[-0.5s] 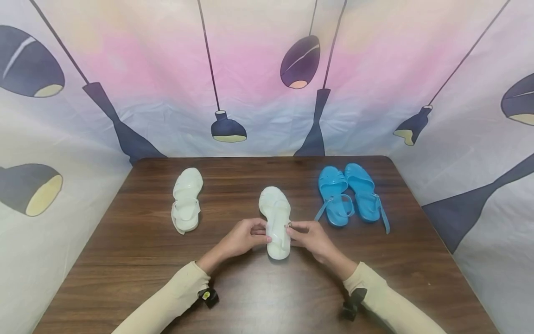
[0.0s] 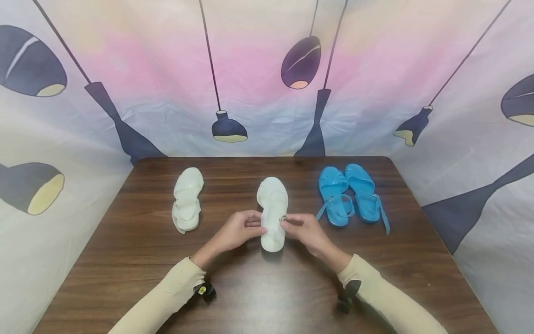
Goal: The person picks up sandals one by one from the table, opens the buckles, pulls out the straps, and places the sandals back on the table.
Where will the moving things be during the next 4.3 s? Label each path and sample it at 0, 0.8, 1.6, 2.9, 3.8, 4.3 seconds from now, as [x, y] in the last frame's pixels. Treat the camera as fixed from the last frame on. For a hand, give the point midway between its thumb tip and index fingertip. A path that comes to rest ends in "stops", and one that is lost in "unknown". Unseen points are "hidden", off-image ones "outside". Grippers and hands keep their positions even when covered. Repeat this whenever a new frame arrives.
white sandal: [273, 213] [249, 192] [220, 191] stops
left hand: [260, 226] [233, 200] [171, 195] [171, 202] [168, 202] [166, 201]
right hand: [274, 222] [253, 198] [223, 194] [215, 200] [215, 185] [187, 193]

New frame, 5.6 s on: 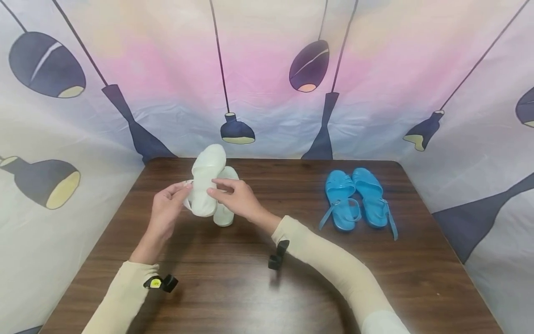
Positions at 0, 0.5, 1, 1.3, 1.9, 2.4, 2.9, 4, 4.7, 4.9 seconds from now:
white sandal: [205, 181] [225, 179] [251, 187] [265, 197] [277, 213] [281, 218] stops
left hand: [185, 185] [206, 185] [233, 194] [248, 202] [262, 214] [265, 221] [264, 226] [255, 235] stops
right hand: [202, 186] [224, 186] [251, 196] [265, 205] [278, 218] [281, 222] [281, 225] [262, 228] stops

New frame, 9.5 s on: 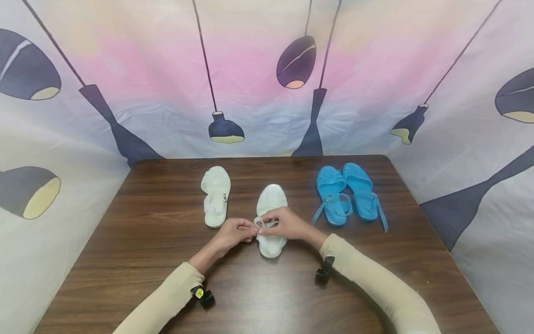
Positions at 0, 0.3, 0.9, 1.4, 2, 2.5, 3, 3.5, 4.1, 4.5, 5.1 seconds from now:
left hand: [250, 232] [249, 234] [250, 232] [248, 232] [251, 223] [255, 221] [254, 223] [249, 231] [251, 233] [250, 234] [250, 228]

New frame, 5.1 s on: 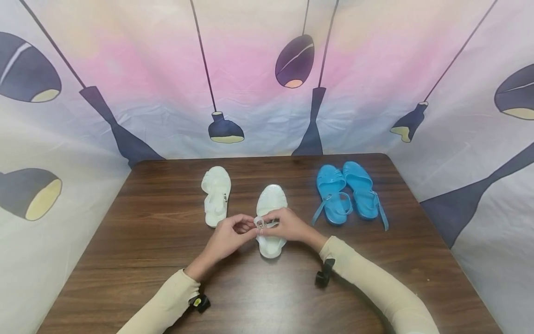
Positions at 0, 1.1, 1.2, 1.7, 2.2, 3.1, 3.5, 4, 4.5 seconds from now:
left hand: [250, 228] [248, 217] [245, 219] [236, 238] [242, 237] [260, 228] stops
right hand: [251, 230] [253, 231] [253, 230] [253, 229] [258, 223] [262, 226] [266, 225] [267, 221] [259, 227]

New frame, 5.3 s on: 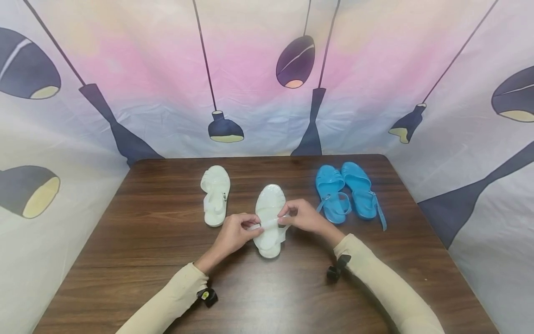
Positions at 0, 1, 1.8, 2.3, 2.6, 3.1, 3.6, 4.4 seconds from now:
right hand: [271, 221] [261, 226] [262, 226] [262, 226] [266, 225] [274, 222] [278, 210] [259, 202]

